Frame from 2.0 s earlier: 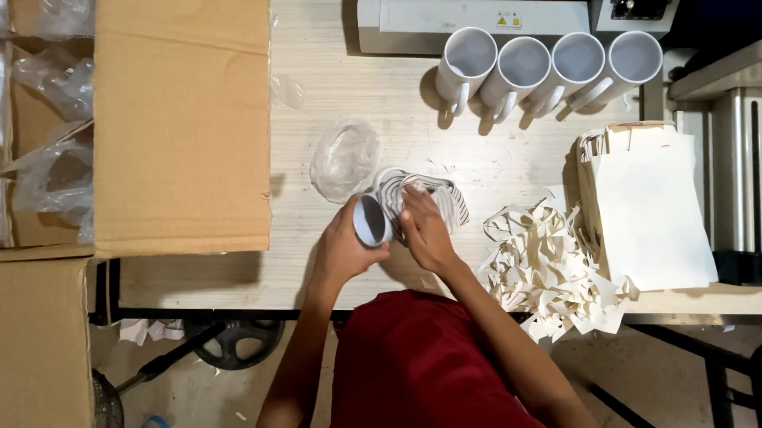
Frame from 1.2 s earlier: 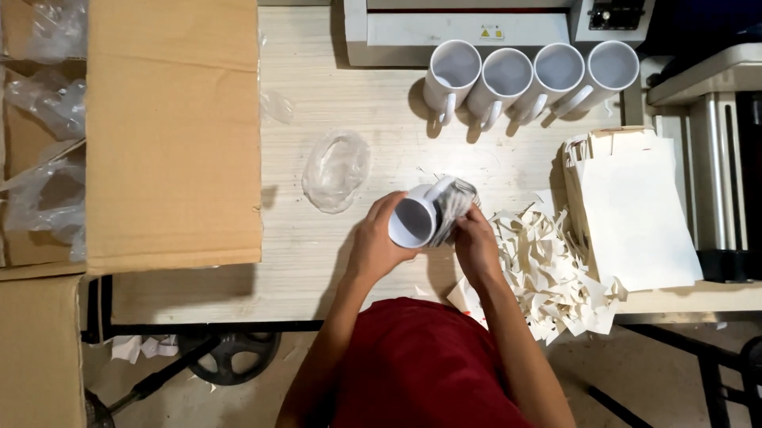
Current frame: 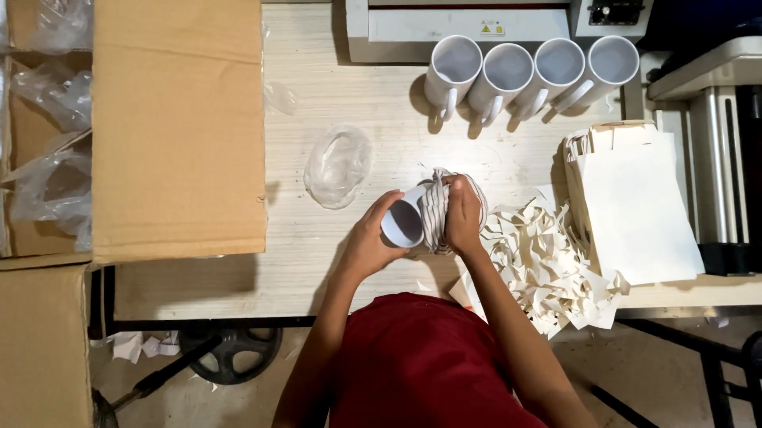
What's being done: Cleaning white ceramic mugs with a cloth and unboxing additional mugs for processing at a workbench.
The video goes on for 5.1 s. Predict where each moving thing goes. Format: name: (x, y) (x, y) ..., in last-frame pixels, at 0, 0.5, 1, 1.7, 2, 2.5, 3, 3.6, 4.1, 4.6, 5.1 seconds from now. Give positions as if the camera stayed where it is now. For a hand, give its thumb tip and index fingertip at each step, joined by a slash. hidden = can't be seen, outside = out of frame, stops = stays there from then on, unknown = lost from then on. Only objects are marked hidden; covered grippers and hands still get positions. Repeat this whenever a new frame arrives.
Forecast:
white ceramic mug: (407, 220) (408, 216) (412, 217) (414, 212) (419, 213) (421, 211) (417, 211) (414, 211) (408, 215) stops
striped cloth: (448, 210) (458, 217) (460, 209) (455, 208) (456, 209) (457, 209) (452, 196) (459, 195) (460, 198) (452, 200) (459, 210)
right hand: (458, 181)/(443, 186) (446, 212)/(442, 193) (449, 191)/(455, 181) (458, 195)/(462, 184) (456, 194)/(455, 177) (472, 193)/(466, 175) (444, 192)/(439, 182) (447, 202)/(448, 186) (426, 213)/(431, 184) (419, 228)/(431, 193) (484, 177)/(445, 172)

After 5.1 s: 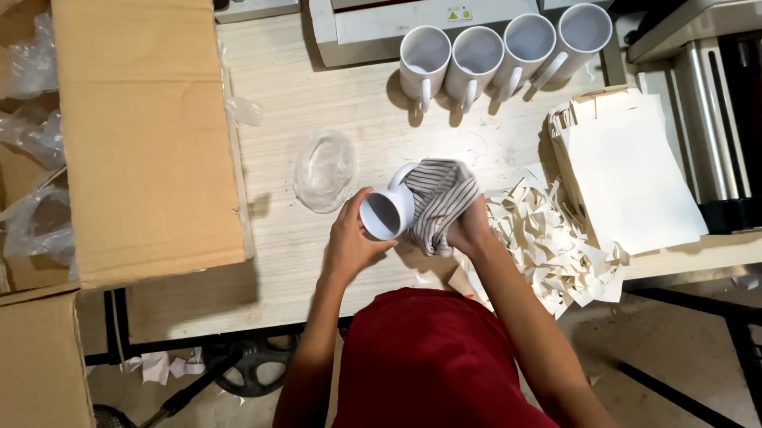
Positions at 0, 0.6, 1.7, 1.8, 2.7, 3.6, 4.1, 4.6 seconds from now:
white ceramic mug: (387, 212) (378, 207) (381, 186) (379, 186) (407, 181) (424, 183) (409, 170) (408, 148)
striped cloth: (441, 202) (419, 205) (413, 209) (423, 207) (423, 208) (445, 228) (481, 219) (448, 188)
left hand: (398, 243)/(370, 185) (390, 235)/(362, 182) (395, 205)/(351, 181) (402, 206)/(355, 169) (396, 199)/(399, 159) (398, 200)/(436, 166) (415, 200)/(387, 149) (388, 150)/(405, 140)
right hand: (461, 166)/(424, 166) (395, 236)/(405, 192) (402, 209)/(414, 176) (431, 200)/(415, 200) (397, 230)/(402, 224) (418, 209)/(411, 184) (448, 231)/(442, 193) (399, 207)/(432, 152)

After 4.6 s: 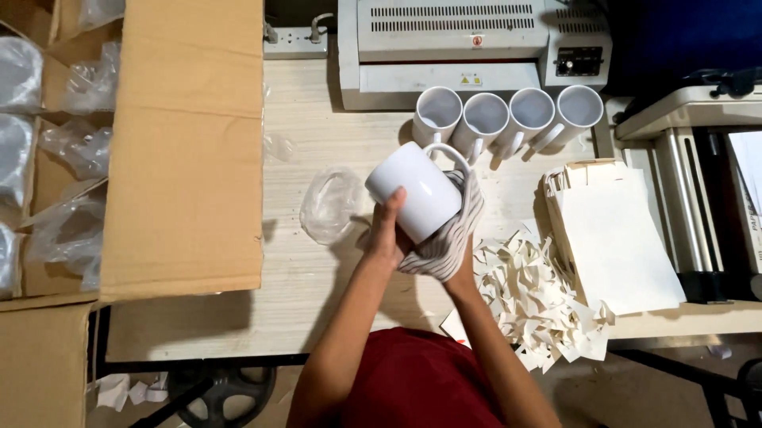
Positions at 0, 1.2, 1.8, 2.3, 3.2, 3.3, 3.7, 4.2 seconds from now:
white ceramic mug: (414, 191) (404, 209) (399, 198) (416, 212) (410, 225) (406, 222) (419, 231) (442, 239)
striped cloth: (450, 232) (465, 244) (422, 228) (450, 237) (450, 240) (453, 242) (448, 239) (482, 251)
left hand: (398, 193)/(411, 183) (373, 178)/(411, 183) (351, 163)/(417, 175) (380, 185)/(415, 185) (371, 191)/(419, 194) (366, 186)/(423, 197) (399, 197)/(422, 193) (404, 200)/(408, 187)
right hand: (403, 246)/(437, 197) (434, 267)/(465, 200) (407, 280)/(408, 225) (454, 218)/(453, 203) (461, 204)/(450, 188) (453, 224)/(454, 192) (438, 211)/(452, 171) (480, 197)/(467, 182)

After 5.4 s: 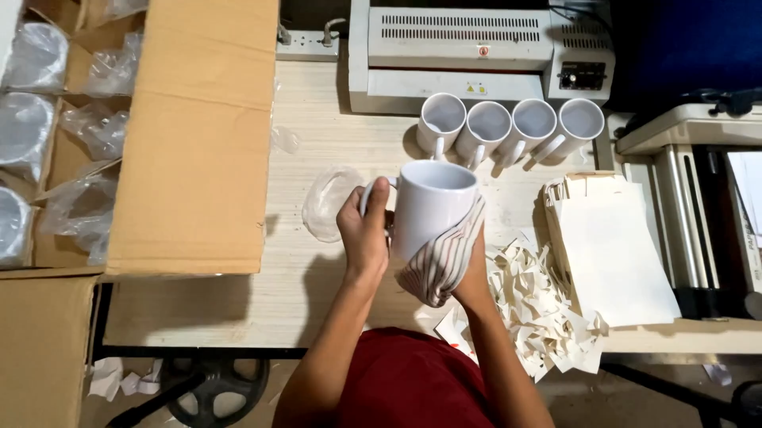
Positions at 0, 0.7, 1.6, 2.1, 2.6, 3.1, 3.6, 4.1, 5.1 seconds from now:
white ceramic mug: (435, 212) (438, 205) (442, 206) (458, 210) (455, 210) (444, 212) (440, 217) (423, 208) (389, 193)
striped cloth: (446, 257) (448, 254) (458, 237) (473, 239) (486, 241) (482, 240) (489, 230) (468, 242) (430, 271)
left hand: (380, 182)/(384, 205) (385, 188)/(384, 215) (418, 214)/(410, 240) (426, 220)/(423, 245) (430, 228)/(428, 246) (463, 256)/(456, 234) (423, 218)/(425, 191) (420, 230)/(391, 174) (375, 211)/(362, 171)
right hand: (435, 240)/(465, 196) (435, 239)/(461, 201) (441, 219)/(487, 178) (459, 220)/(515, 187) (501, 205)/(498, 189) (460, 221)/(456, 204) (478, 213)/(482, 204) (478, 224)/(456, 211) (429, 274)/(438, 241)

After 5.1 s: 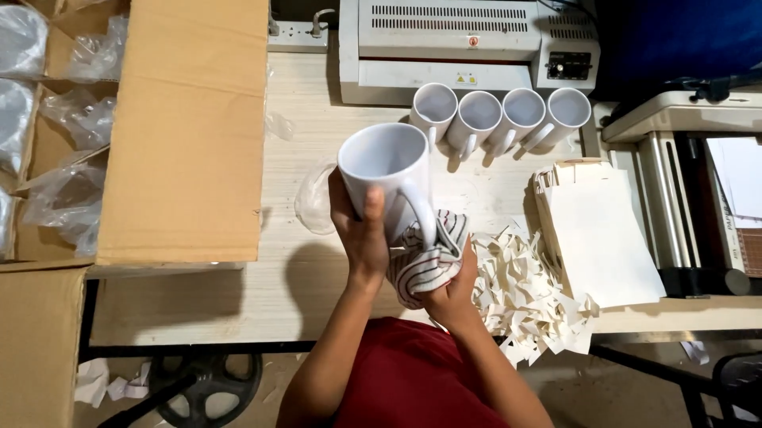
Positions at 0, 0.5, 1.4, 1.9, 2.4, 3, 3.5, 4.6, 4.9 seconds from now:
white ceramic mug: (387, 178) (381, 187) (414, 196) (404, 180) (392, 181) (400, 205) (428, 219) (412, 208) (435, 218)
striped cloth: (429, 256) (441, 235) (473, 225) (458, 206) (426, 210) (441, 242) (431, 282) (422, 251) (426, 278)
left hand: (375, 194)/(359, 158) (344, 184)/(354, 159) (353, 183)/(395, 160) (353, 179)/(390, 164) (345, 169)/(393, 161) (353, 196)/(380, 172) (386, 228)/(405, 181) (360, 204)/(381, 173) (388, 217)/(359, 166)
right hand: (428, 259)/(436, 227) (421, 235)/(440, 216) (482, 220)/(476, 205) (400, 241)/(468, 175) (385, 286)/(399, 238) (432, 228)/(430, 215) (459, 198)/(449, 187) (408, 249)/(440, 188) (429, 252)/(443, 207)

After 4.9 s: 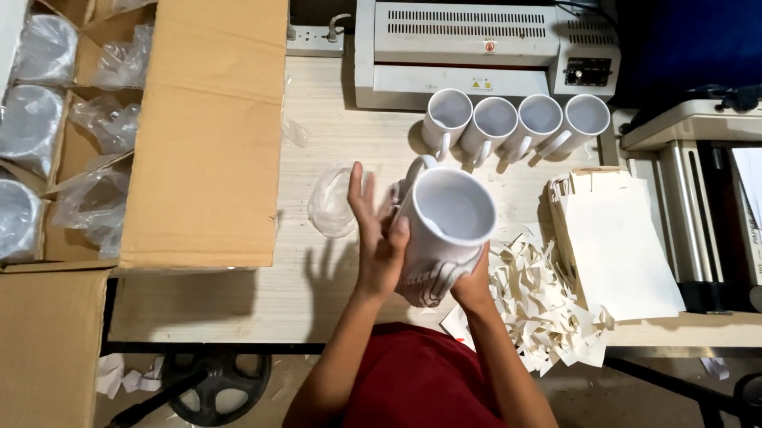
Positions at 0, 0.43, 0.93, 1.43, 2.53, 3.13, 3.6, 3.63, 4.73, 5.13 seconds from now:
white ceramic mug: (444, 224) (427, 238) (435, 239) (439, 234) (450, 241) (420, 254) (411, 265) (411, 263) (404, 222) (435, 249)
striped cloth: (435, 283) (434, 292) (464, 270) (408, 292) (480, 272) (468, 242) (452, 238) (450, 236) (445, 276) (398, 299)
left hand: (398, 223)/(369, 169) (389, 199)/(403, 179) (375, 212)/(379, 224) (377, 224)/(369, 237) (393, 218)/(401, 218) (384, 209)/(393, 218) (381, 216)/(391, 229) (380, 215)/(390, 229) (340, 205)/(339, 210) (371, 211)/(372, 212)
right hand: (438, 257)/(452, 212) (421, 267)/(440, 239) (416, 274)/(452, 240) (398, 280)/(418, 245) (442, 272)/(464, 231) (465, 235)/(470, 222) (432, 251)/(443, 230) (433, 248)/(443, 226) (475, 246)/(455, 256) (445, 239)/(420, 229)

